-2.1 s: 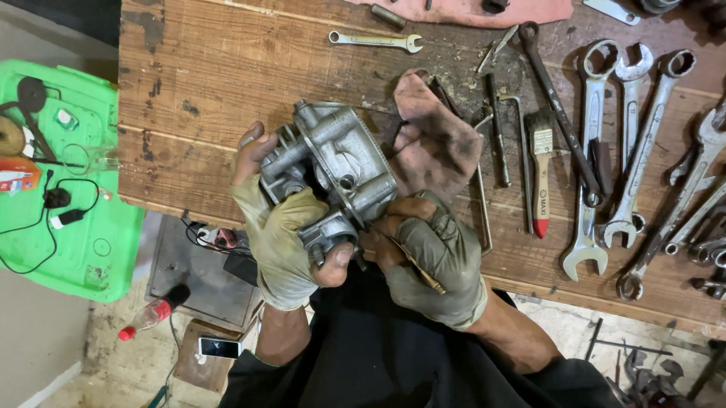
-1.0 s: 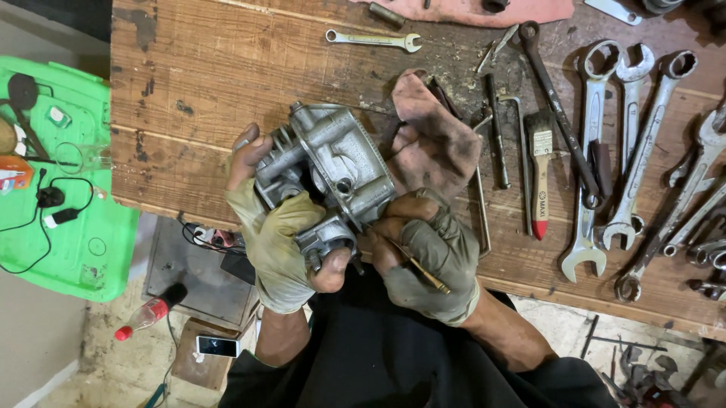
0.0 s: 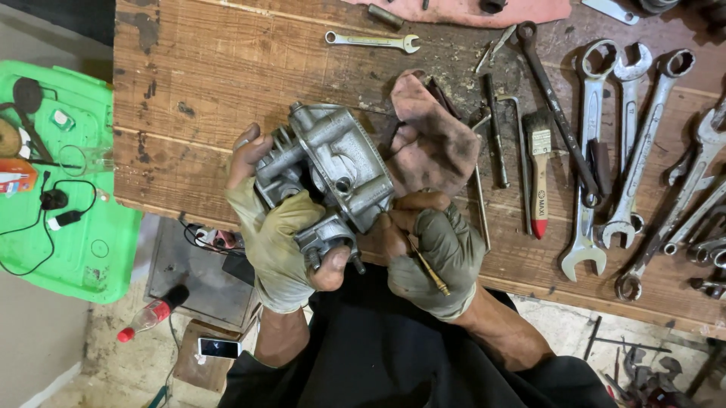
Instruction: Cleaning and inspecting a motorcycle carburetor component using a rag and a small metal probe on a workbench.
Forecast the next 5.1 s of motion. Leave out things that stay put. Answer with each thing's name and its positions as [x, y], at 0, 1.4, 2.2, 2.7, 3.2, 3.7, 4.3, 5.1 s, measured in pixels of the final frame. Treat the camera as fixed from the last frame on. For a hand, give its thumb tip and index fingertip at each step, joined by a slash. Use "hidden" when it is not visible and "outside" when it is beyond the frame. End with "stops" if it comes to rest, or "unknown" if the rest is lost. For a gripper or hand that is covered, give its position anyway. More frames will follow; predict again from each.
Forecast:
grey cast metal engine part: [328, 177] [327, 176] [327, 177] [330, 178] [330, 179] [330, 179] [334, 179] [301, 153]
thin brass-handled metal probe: [423, 262] [429, 258] [422, 263] [465, 249] [438, 261] [422, 265] [455, 242] [414, 195]
left hand: [347, 254]/[268, 147] [339, 251]/[325, 231] [344, 256]/[321, 197] [342, 252]/[323, 215] [339, 248]/[323, 221] [339, 251]/[323, 217] [343, 265]/[328, 207] [282, 172]/[286, 155]
right hand: [389, 218]/[390, 227] [390, 217]/[391, 226] [375, 225]/[372, 229] [413, 227]/[410, 227] [392, 234]/[399, 240] [378, 229]/[384, 228] [400, 221]/[404, 227] [347, 164]/[360, 180]

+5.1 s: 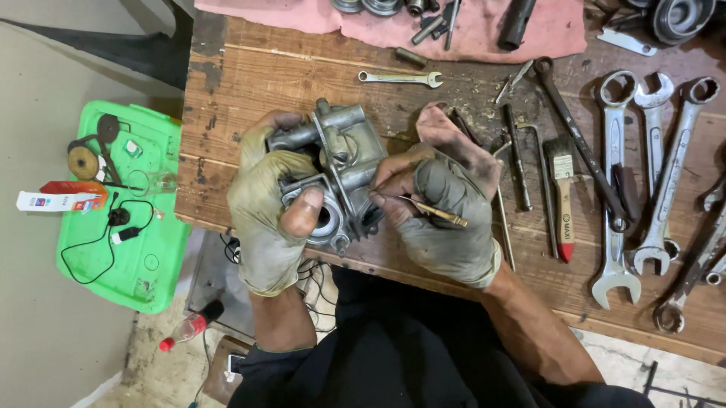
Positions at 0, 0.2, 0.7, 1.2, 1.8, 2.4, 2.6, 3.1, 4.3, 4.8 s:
grey cast metal engine part: [331, 172] [318, 171] [306, 167] stops
thin brass-handled metal probe: [429, 210] [403, 196] [388, 190] [387, 194] [386, 190] [388, 186] [386, 180] [387, 180] [388, 187] [387, 187]
left hand: [315, 187]/[319, 175] [303, 178]/[314, 165] [287, 172]/[303, 166] [287, 170]/[304, 163] [287, 172]/[303, 163] [289, 173]/[305, 166] [287, 172]/[303, 160] [291, 174]/[301, 170] [288, 172]/[303, 162] [288, 174]/[304, 160]
right hand: [370, 182]/[382, 196] [348, 172]/[362, 193] [336, 168]/[338, 189] [349, 172]/[339, 194] [350, 165]/[342, 193] [351, 170]/[345, 187] [357, 168]/[342, 184] [343, 177]/[343, 183] [343, 178]/[344, 190] [373, 165]/[389, 170]

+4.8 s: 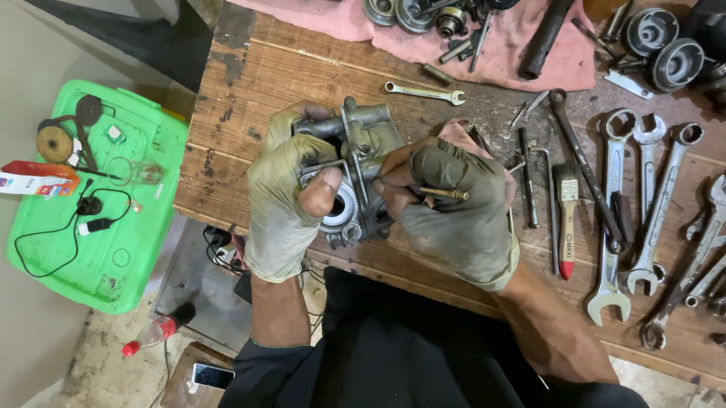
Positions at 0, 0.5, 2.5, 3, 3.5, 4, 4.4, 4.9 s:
grey cast metal engine part: [351, 169] [353, 167] [374, 243] [381, 186] [379, 219] [386, 219] [383, 197] [390, 177]
thin brass-handled metal probe: [430, 190] [430, 194] hidden [508, 242] [482, 273] [417, 279] [430, 284] [465, 231]
small dirty pink rag: [468, 142] [468, 142] [468, 142] [468, 142] [471, 209] [450, 227] [445, 220] [463, 224]
left hand: [337, 168]/[344, 158] [339, 168]/[346, 160] [337, 227]/[323, 203] [383, 234]/[361, 206] [386, 267]/[370, 233] [390, 266]/[375, 234] [386, 224]/[373, 191] [400, 176]/[386, 167]
right hand: [419, 167]/[434, 174] [436, 158]/[450, 168] [506, 300]/[493, 288] [480, 231]/[477, 202] [453, 241]/[445, 227] [411, 269]/[404, 255] [440, 262]/[419, 234] [549, 218]/[522, 203]

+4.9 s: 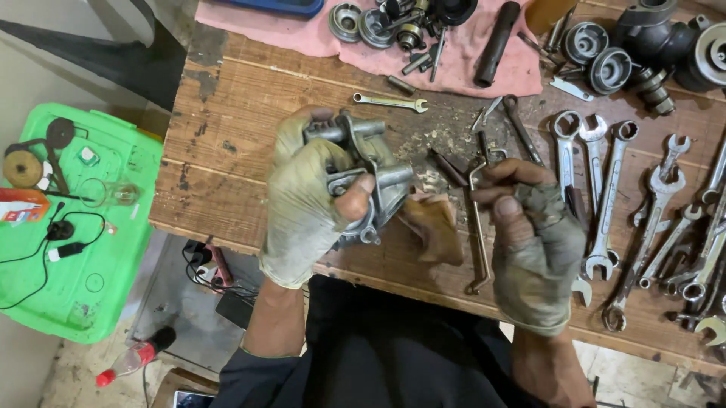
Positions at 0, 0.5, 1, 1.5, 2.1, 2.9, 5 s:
grey cast metal engine part: [358, 175] [367, 160] [367, 151] [370, 155] [372, 155] [370, 156] [368, 163]
thin brass-handled metal probe: [432, 222] [464, 162] [440, 157] [444, 176] [448, 168] [446, 184] [445, 228]
left hand: [367, 172]/[355, 167] [380, 144]/[372, 136] [381, 140]/[371, 133] [378, 141]/[361, 140] [380, 136]/[362, 141] [381, 141]/[360, 149] [372, 170]/[360, 161]
right hand: [504, 205]/[480, 193] [421, 175]/[423, 177] [398, 179]/[401, 178] [396, 181]/[399, 185] [402, 179]/[410, 184] [402, 182]/[411, 186] [406, 195]/[415, 177]

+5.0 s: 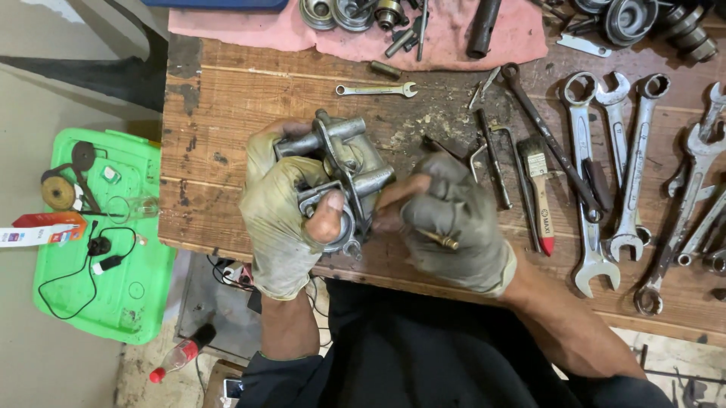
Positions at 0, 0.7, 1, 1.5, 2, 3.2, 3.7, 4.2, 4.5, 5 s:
grey cast metal engine part: [337, 179] [334, 194] [332, 200] [330, 209] [334, 215] [328, 215] [325, 212] [329, 215] [337, 214] [337, 211]
thin brass-handled metal probe: [432, 236] [444, 216] [475, 208] [423, 266] [391, 302] [398, 303] [393, 303] [384, 293] [419, 290] [376, 256]
left hand: [337, 189]/[332, 175] [327, 231]/[324, 209] [332, 267]/[295, 166] [331, 281]/[280, 159] [349, 299]/[274, 183] [336, 279]/[282, 179] [332, 277]/[290, 187] [330, 279]/[316, 220] [333, 279]/[319, 228] [349, 263]/[332, 242]
right hand: [387, 204]/[395, 183] [388, 202]/[396, 201] [418, 202]/[432, 206] [395, 244]/[377, 246] [361, 265]/[358, 264] [358, 269]/[371, 258] [358, 261]/[366, 254] [407, 301]/[374, 267] [418, 286]/[409, 276] [401, 276]/[406, 273]

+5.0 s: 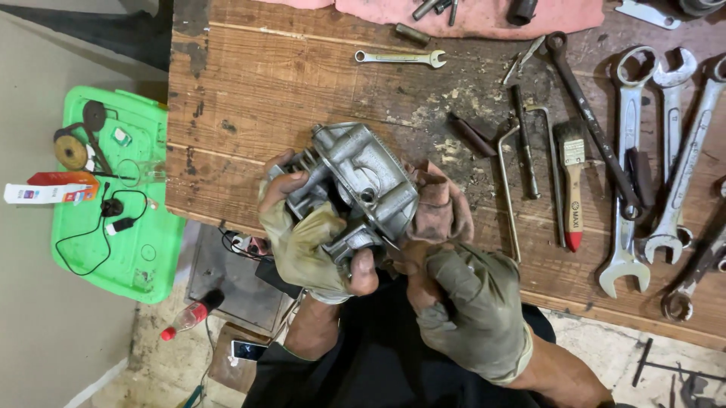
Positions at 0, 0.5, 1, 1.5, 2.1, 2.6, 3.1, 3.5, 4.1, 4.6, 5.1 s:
thin brass-handled metal probe: [392, 245] [383, 235] [381, 231] [395, 234] [391, 229] [379, 230] [389, 231] [373, 223] [385, 234] [385, 238] [390, 233]
left hand: [364, 253]/[345, 226] [364, 256]/[327, 200] [363, 260]/[338, 221] [366, 258]/[340, 224] [365, 255]/[339, 224] [367, 255]/[342, 216] [369, 256]/[331, 202] [366, 253]/[343, 222] stops
right hand: [418, 267]/[424, 265] [402, 236]/[399, 234] [398, 232]/[394, 233] [396, 237]/[390, 226] [401, 232]/[384, 235] [396, 233]/[395, 241] [406, 227]/[404, 250] [379, 242]/[394, 261] [409, 242]/[402, 247] [406, 241]/[400, 255] [408, 234]/[410, 268]

